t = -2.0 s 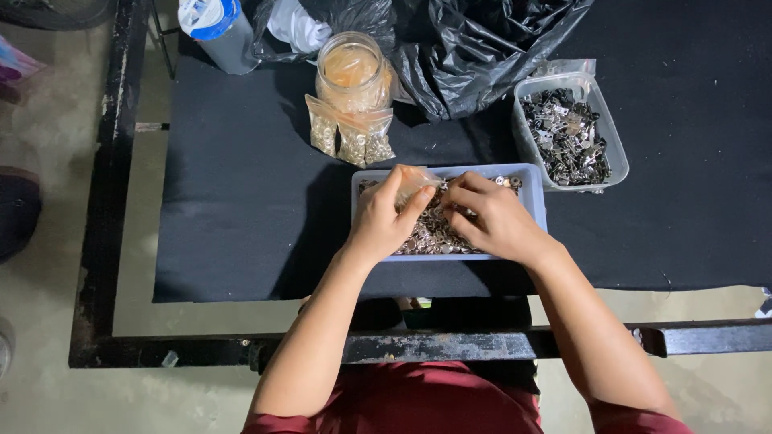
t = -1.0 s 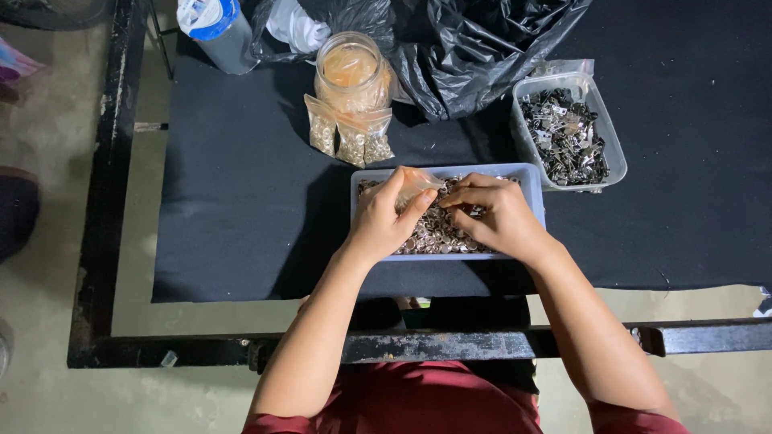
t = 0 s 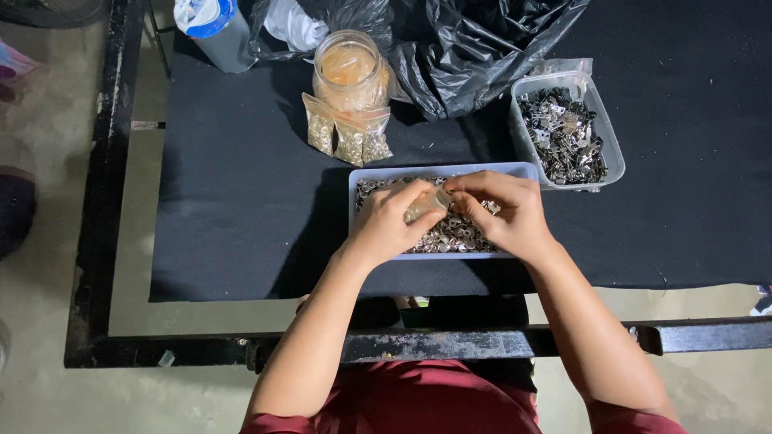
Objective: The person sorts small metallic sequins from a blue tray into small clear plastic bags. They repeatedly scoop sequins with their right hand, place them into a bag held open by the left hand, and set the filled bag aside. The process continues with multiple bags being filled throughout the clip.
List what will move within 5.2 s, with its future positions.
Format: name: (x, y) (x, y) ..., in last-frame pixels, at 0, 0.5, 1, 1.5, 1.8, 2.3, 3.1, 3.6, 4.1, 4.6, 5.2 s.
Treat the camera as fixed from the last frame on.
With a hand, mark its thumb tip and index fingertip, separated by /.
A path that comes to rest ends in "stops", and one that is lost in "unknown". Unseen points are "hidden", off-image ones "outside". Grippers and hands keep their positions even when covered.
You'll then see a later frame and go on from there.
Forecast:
small clear zip bag of sequins: (422, 205) (378, 174) (374, 172) (388, 178) (424, 205) (422, 202) (414, 191) (395, 182) (411, 202) (418, 217) (416, 214)
left hand: (440, 213)/(437, 195) (387, 167)/(395, 160) (383, 164)/(392, 162) (400, 168)/(407, 165) (440, 211)/(437, 199) (438, 210)/(435, 191) (427, 191)/(424, 181) (414, 179)/(410, 171) (435, 207)/(427, 194) (443, 217)/(445, 203) (441, 218)/(441, 204)
right hand: (453, 191)/(447, 189) (445, 207)/(425, 194) (431, 231)/(420, 225) (435, 206)/(435, 205) (460, 184)/(463, 178) (457, 183)/(460, 183) (436, 226)/(431, 209) (441, 214)/(436, 204) (445, 211)/(447, 198) (440, 216)/(445, 205) (438, 210)/(437, 206)

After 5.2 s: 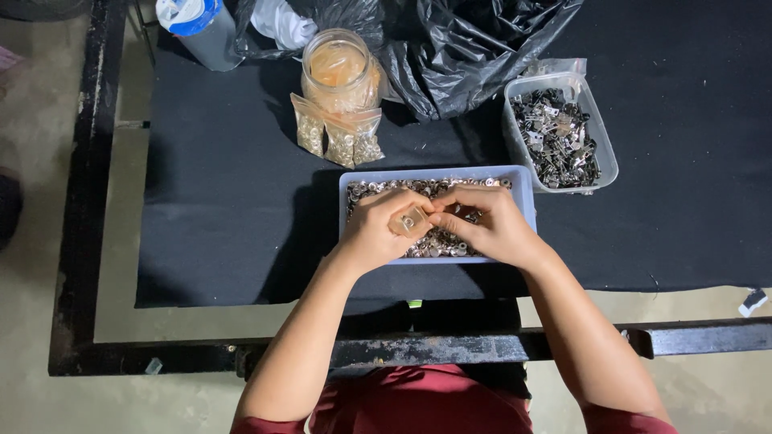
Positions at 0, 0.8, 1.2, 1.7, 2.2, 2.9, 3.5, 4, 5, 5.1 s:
small clear zip bag of sequins: (408, 221) (390, 199) (354, 182) (351, 178) (346, 183) (350, 179) (346, 179) (350, 179) (340, 182) (342, 181)
left hand: (433, 224)/(433, 211) (400, 200)/(411, 184) (363, 178)/(372, 170) (362, 182)/(370, 172) (352, 168)/(362, 164) (362, 173)/(371, 170) (354, 169)/(365, 167) (358, 170)/(367, 168) (342, 160)/(355, 159) (347, 162)/(359, 160)
right hand: (430, 217)/(429, 213) (438, 202)/(432, 195) (373, 239)/(371, 214) (410, 243)/(406, 237) (382, 231)/(368, 224) (427, 240)/(423, 221) (400, 211)/(396, 199) (395, 222)/(392, 210) (374, 225)/(366, 209) (381, 232)/(383, 219)

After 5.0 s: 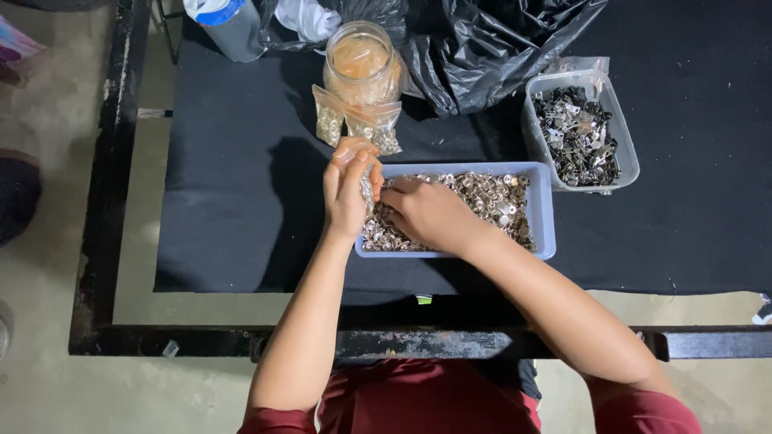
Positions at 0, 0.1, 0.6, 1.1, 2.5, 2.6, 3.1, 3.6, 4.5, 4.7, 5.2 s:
small clear zip bag of sequins: (359, 171) (362, 170) (411, 193) (431, 207) (413, 178) (415, 177) (435, 199) (436, 207) (414, 178) stops
left hand: (363, 149)/(376, 149) (368, 151)/(379, 151) (431, 193)/(426, 185) (443, 211)/(446, 201) (432, 180)/(426, 163) (433, 179)/(428, 163) (453, 207)/(448, 184) (458, 217)/(452, 191) (427, 182)/(422, 172) (432, 182)/(426, 170) (435, 185)/(428, 174)
right hand: (391, 216)/(383, 200) (398, 223)/(399, 210) (471, 206)/(465, 197) (473, 202)/(465, 196) (455, 217)/(454, 208) (457, 217)/(454, 208) (472, 191)/(469, 187) (463, 198)/(460, 199) (461, 215)/(458, 202) (449, 220)/(443, 212) (453, 222)/(453, 209)

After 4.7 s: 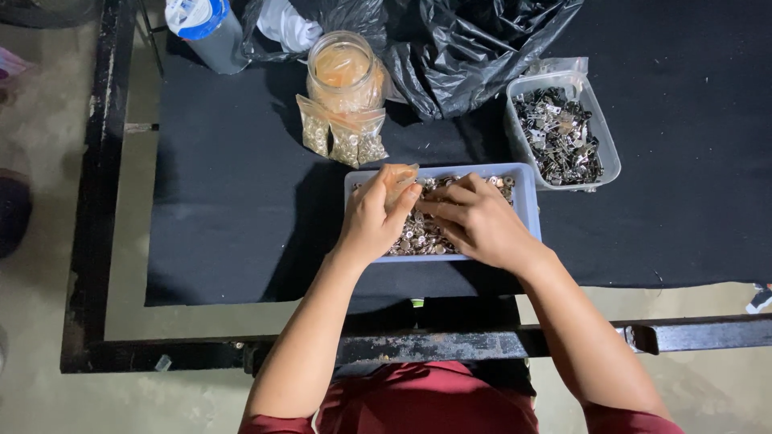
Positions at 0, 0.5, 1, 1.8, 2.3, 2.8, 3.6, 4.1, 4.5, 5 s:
small clear zip bag of sequins: (399, 184) (401, 187) (408, 191) (417, 200) (406, 191) (396, 185) (402, 189) (404, 190) (404, 189) (412, 192)
left hand: (416, 188)/(410, 176) (419, 191)/(412, 180) (421, 197)/(416, 185) (434, 205)/(432, 189) (421, 195)/(416, 186) (411, 188)/(405, 179) (418, 191)/(410, 180) (419, 195)/(413, 185) (419, 194)/(413, 185) (429, 195)/(426, 185)
right hand: (435, 225)/(429, 217) (440, 226)/(439, 213) (451, 206)/(441, 200) (455, 193)/(451, 184) (436, 222)/(434, 210) (442, 207)/(443, 194) (440, 213)/(467, 210) (439, 226)/(431, 213) (438, 216)/(439, 213) (450, 198)/(446, 195)

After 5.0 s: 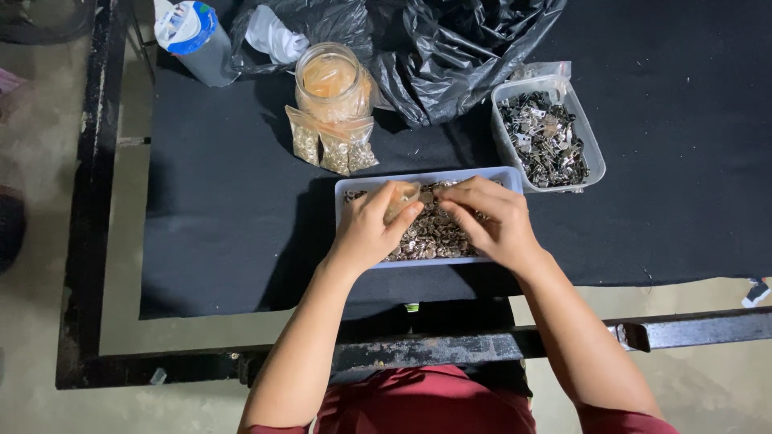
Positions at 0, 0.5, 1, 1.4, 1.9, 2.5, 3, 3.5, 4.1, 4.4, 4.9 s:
small clear zip bag of sequins: (401, 200) (408, 213) (399, 199) (376, 186) (379, 190) (381, 190) (385, 193) (387, 194) (388, 196) (389, 198) (402, 203)
left hand: (417, 202)/(415, 192) (432, 221)/(427, 203) (414, 202)/(412, 188) (391, 187)/(382, 180) (399, 188)/(390, 184) (402, 190)/(392, 188) (404, 192)/(396, 189) (406, 193)/(397, 191) (408, 195)/(398, 192) (409, 195)/(401, 190) (419, 206)/(415, 197)
right hand: (438, 205)/(434, 202) (435, 213)/(432, 210) (445, 201)/(445, 194) (428, 231)/(428, 209) (435, 226)/(428, 220) (464, 202)/(469, 195) (445, 220)/(443, 204) (438, 220)/(437, 207) (437, 226)/(433, 216) (436, 215)/(433, 209) (446, 208)/(445, 195)

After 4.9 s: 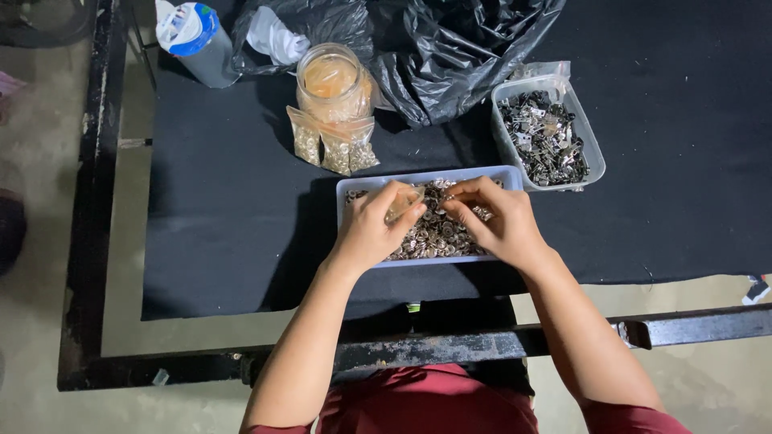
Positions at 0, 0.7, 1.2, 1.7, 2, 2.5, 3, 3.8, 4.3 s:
left hand: (420, 205)/(416, 196) (429, 222)/(422, 211) (426, 216)/(424, 204) (419, 207)/(419, 194) (429, 216)/(427, 201) (427, 214)/(423, 200) stops
right hand: (447, 207)/(446, 194) (444, 209)/(443, 202) (459, 202)/(439, 201) (457, 202)/(442, 196) (455, 194)/(448, 188) (437, 206)/(440, 200) (438, 215)/(440, 195) (435, 218)/(437, 208) (438, 216)/(440, 208)

